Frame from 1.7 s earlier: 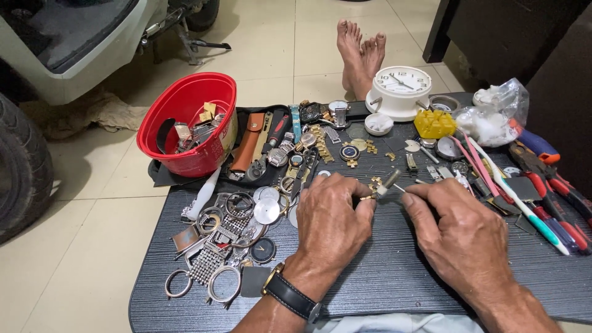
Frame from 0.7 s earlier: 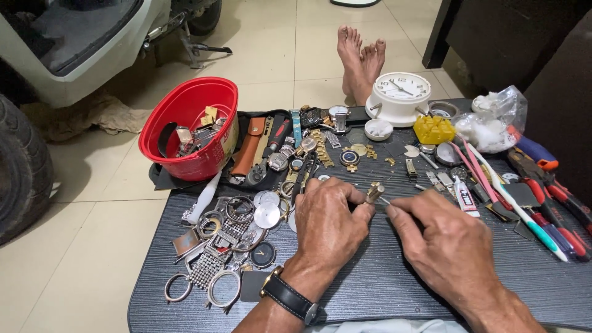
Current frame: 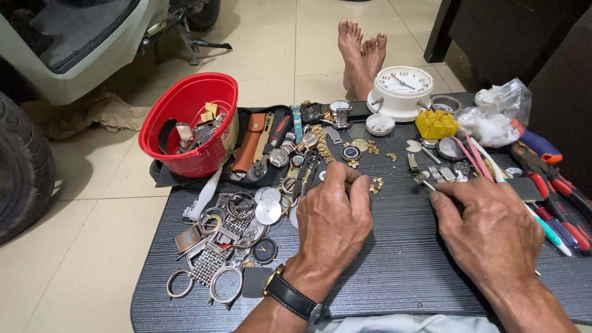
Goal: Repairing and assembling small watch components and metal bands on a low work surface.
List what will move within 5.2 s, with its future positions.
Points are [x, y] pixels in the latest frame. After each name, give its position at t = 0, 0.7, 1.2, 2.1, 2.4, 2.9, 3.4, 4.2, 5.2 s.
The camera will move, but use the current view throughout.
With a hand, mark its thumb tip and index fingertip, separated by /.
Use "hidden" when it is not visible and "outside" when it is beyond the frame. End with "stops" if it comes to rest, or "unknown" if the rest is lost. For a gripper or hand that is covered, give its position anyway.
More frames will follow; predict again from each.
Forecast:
small metal watchmaker's hammer: [428, 185] [482, 228] stops
gold metal watch band section: [351, 183] [356, 180] [353, 178] [344, 165] [350, 166] [353, 168] [353, 170] [375, 180] [377, 180]
small gold band link piece: [375, 188] [375, 188] [373, 188] [370, 187] [370, 189] [372, 190] [375, 187] [381, 180] [385, 180]
left hand: [362, 179]/[357, 185] [362, 186]/[362, 175] [356, 184]/[360, 169] [346, 172]/[344, 163] [346, 173]/[348, 168] [352, 177]/[356, 173] [351, 178]/[356, 169] [365, 187]/[373, 185] [369, 185]/[369, 187]
right hand: [439, 195]/[445, 195] [392, 196]/[390, 189] [389, 192]/[381, 186] [384, 191]/[378, 185] [383, 193]/[379, 185] [386, 198]/[381, 190] [380, 191]/[379, 179] [386, 184]/[393, 176] [391, 189]/[387, 176]

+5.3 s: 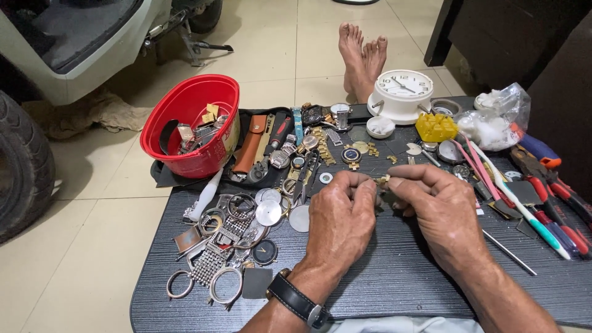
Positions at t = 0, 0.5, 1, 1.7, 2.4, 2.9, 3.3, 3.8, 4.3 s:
small metal watchmaker's hammer: [485, 232] [485, 232] [485, 232] [485, 232] [425, 183] [430, 185] [429, 179] [414, 191] [406, 196]
gold metal watch band section: [378, 180] [376, 179] [377, 181] [375, 183] [381, 196] [384, 201] stops
left hand: [370, 187]/[370, 190] [372, 189]/[372, 194] [374, 189]/[374, 196] [371, 191]/[372, 200] [374, 205]/[373, 201] [374, 209]/[372, 215] [378, 209]/[375, 212] [380, 207]/[378, 210] [382, 207]/[380, 208]
right hand: [395, 188]/[389, 177] [388, 188]/[384, 175] [387, 183]/[380, 190] [386, 191]/[377, 192] [431, 191]/[434, 184] [438, 202]/[455, 200] [439, 192]/[451, 195] [428, 210]/[426, 201] [420, 214]/[419, 206]

